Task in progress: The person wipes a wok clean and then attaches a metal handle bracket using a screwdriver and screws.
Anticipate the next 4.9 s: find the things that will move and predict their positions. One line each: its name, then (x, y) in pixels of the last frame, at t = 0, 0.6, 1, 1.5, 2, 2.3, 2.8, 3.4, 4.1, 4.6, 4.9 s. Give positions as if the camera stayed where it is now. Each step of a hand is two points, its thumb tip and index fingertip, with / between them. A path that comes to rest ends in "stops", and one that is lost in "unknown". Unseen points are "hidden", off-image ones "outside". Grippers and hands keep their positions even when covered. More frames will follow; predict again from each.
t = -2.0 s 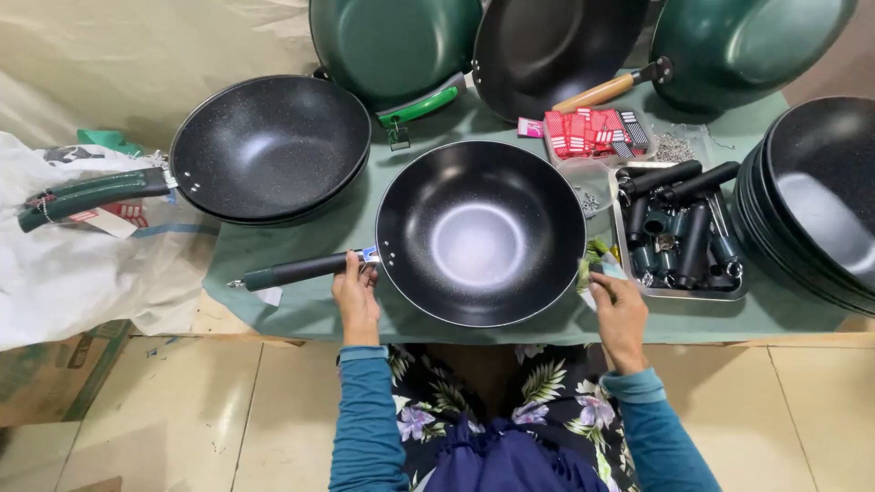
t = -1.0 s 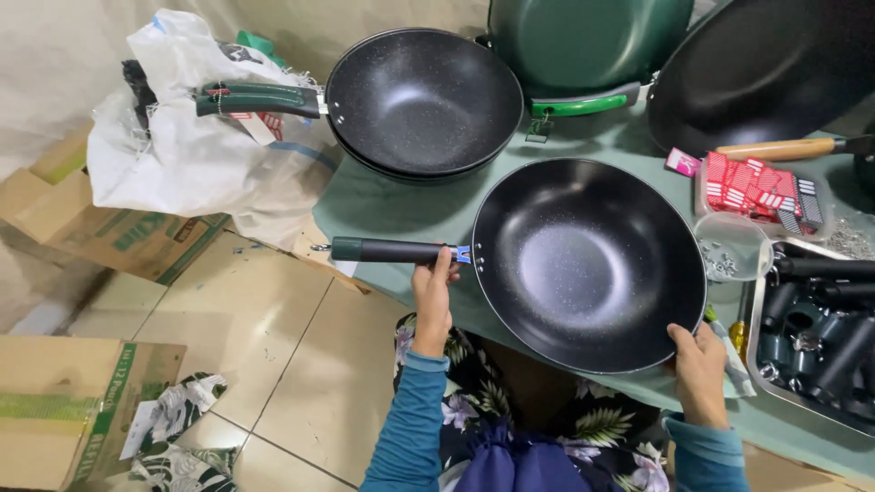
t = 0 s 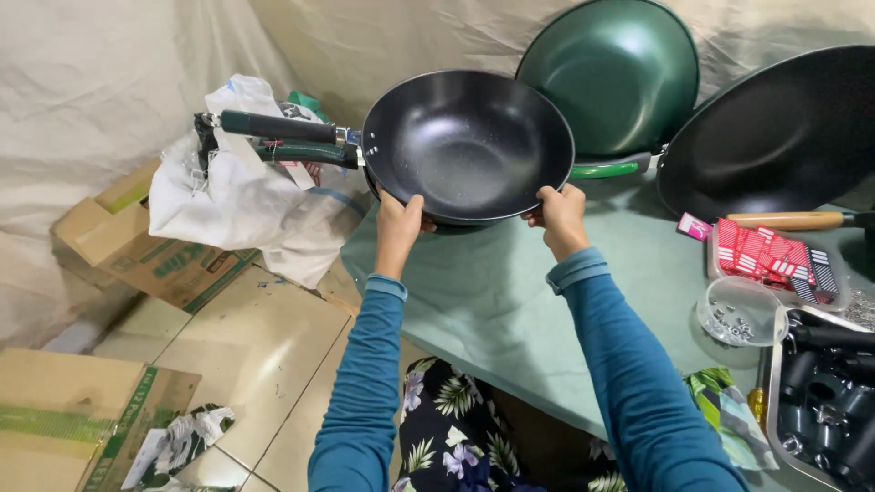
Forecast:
black wok with long handle: (468, 145) (461, 150) (457, 150) (447, 152) stops
handleless green wok with black interior: outside outside outside outside outside outside outside outside outside outside (827, 299)
left hand: (417, 201)/(386, 180) (411, 193)/(380, 182) (407, 193)/(376, 182) (476, 230)/(434, 215) (755, 374)/(769, 360) outside outside outside outside (706, 389)/(737, 381) (614, 374)/(641, 377)
right hand: (542, 192)/(541, 191) (531, 194)/(530, 193) (526, 183)/(529, 186) (614, 256)/(612, 247) outside outside outside outside unknown

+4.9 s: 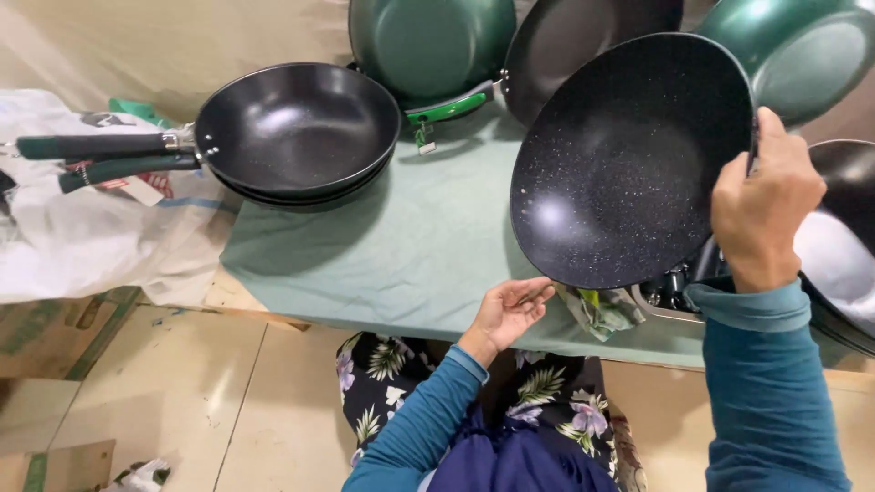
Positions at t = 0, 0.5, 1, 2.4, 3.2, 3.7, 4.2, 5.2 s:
handleless green wok with black interior: (632, 161) (527, 175) (453, 223) (481, 223) (487, 212) (486, 209) (479, 213) (483, 223)
green patterned cloth: (602, 309) (602, 309) (602, 309) (602, 309) (597, 281) (530, 311) (492, 309) (494, 314)
left hand: (521, 286)/(544, 281) (544, 294)/(559, 297) (503, 310)/(503, 314) (422, 267)/(436, 269) (439, 262)/(450, 272) (436, 261)/(447, 270) (426, 265)/(435, 274) (454, 285)/(433, 279)
right hand: (750, 157)/(764, 106) (532, 160)/(510, 126) (390, 245)/(377, 228) (557, 272)/(545, 280) (574, 310)/(599, 287) (535, 305)/(535, 296) (499, 293)/(497, 281) (539, 300)/(539, 289)

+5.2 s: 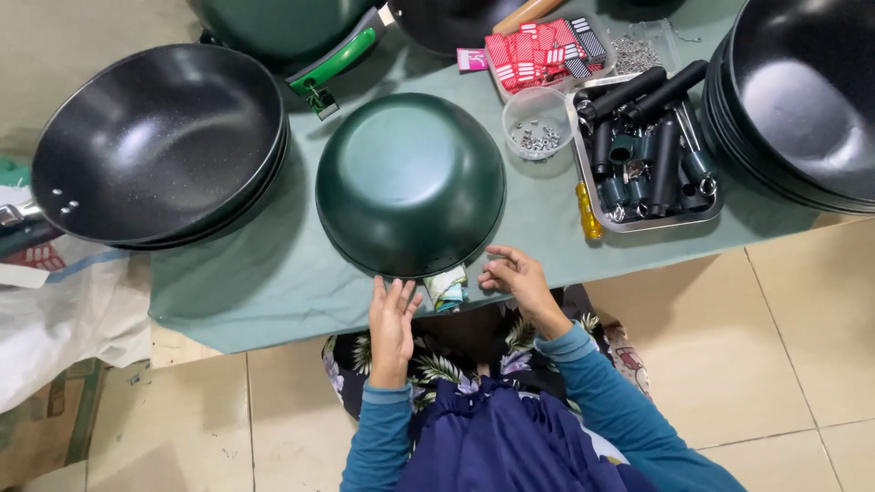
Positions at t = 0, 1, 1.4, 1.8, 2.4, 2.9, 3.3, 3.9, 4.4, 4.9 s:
metal handle bracket: hidden hidden hidden (664, 198) (477, 171) (393, 177) (409, 182) stops
left hand: (397, 280)/(376, 273) (616, 219)/(618, 191) (613, 223)/(614, 197) (617, 217)/(616, 195) (452, 184)/(450, 161) (389, 194)/(390, 177) (433, 180)/(437, 160) (523, 173)/(527, 153) (518, 178)/(519, 149) (519, 159)/(517, 153)
right hand: (491, 263)/(489, 248) (632, 191)/(651, 170) (644, 190)/(665, 178) (688, 192)/(694, 179) (494, 178)/(499, 154) (399, 211)/(393, 186) (487, 175)/(473, 160) (544, 137)/(535, 132) (545, 134)/(542, 125) (538, 146)/(539, 146)

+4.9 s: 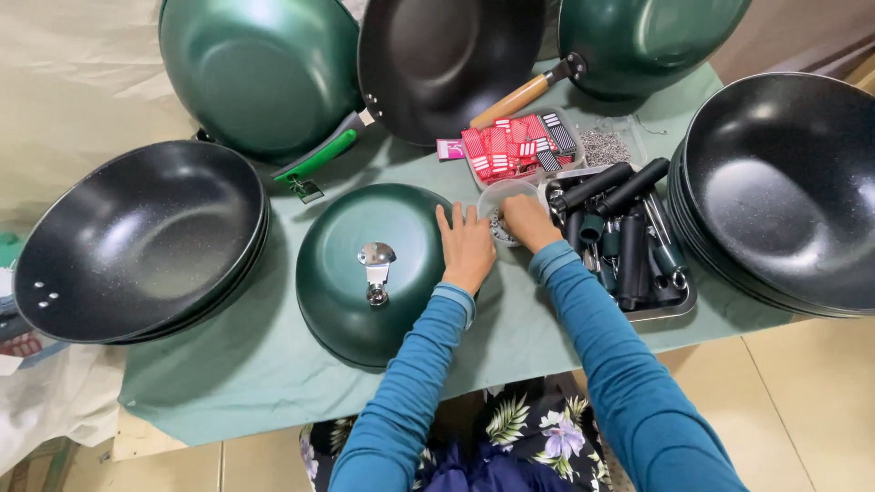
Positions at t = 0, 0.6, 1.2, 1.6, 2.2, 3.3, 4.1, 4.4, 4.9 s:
handleless green wok with black interior: (383, 273) (383, 273) (383, 273) (383, 273) (383, 273) (368, 262) (372, 294) stops
metal handle bracket: (376, 271) (376, 271) (376, 271) (361, 274) (402, 351) (443, 383) (404, 396) stops
small screws and nuts: hidden hidden (477, 263) (440, 301) hidden hidden hidden hidden hidden
left hand: (483, 235)/(481, 229) (485, 235)/(483, 231) (414, 295)/(422, 278) (381, 303)/(369, 283) (415, 387)/(397, 368) (369, 359)/(350, 348) (368, 373)/(387, 395) (398, 379)/(396, 368) (397, 376)/(392, 363)
right hand: (505, 219)/(506, 218) (502, 221)/(501, 220) (480, 258)/(476, 247) (435, 281)/(427, 273) (414, 351)/(412, 360) (453, 390)/(454, 403) (413, 400)/(419, 423) (412, 397)/(417, 418) (418, 396)/(419, 415)

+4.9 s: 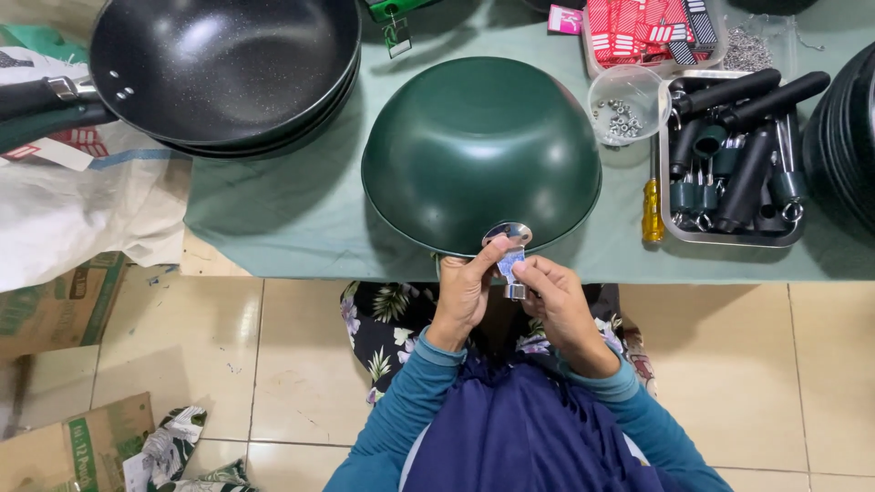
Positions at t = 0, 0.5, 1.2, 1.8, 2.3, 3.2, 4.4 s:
left hand: (512, 235)/(507, 221) (501, 234)/(497, 226) (504, 231)/(497, 222) (495, 231)/(488, 217) (489, 233)/(480, 216) (486, 233)/(479, 225) (490, 229)/(482, 215)
right hand: (518, 262)/(515, 281) (574, 241)/(556, 230) (574, 236)/(562, 229) (529, 229)/(533, 222) (507, 229)/(500, 210) (500, 218)/(495, 210) (581, 235)/(571, 220)

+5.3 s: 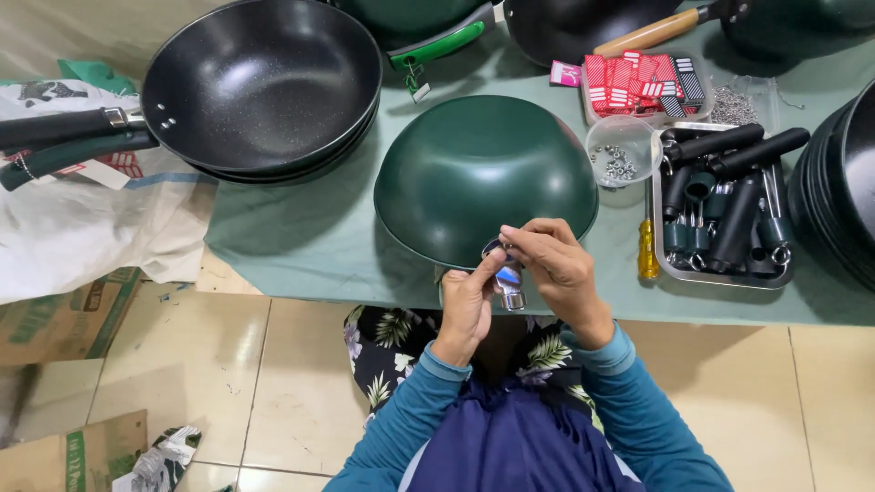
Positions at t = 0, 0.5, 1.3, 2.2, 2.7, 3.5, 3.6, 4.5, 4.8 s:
right hand: (511, 246)/(505, 226) (513, 244)/(510, 239) (525, 255)/(519, 250) (517, 235)/(516, 227) (507, 233)/(509, 231) (504, 244)/(514, 232) (505, 248)/(509, 232) (557, 234)/(517, 243) (555, 236)/(518, 244)

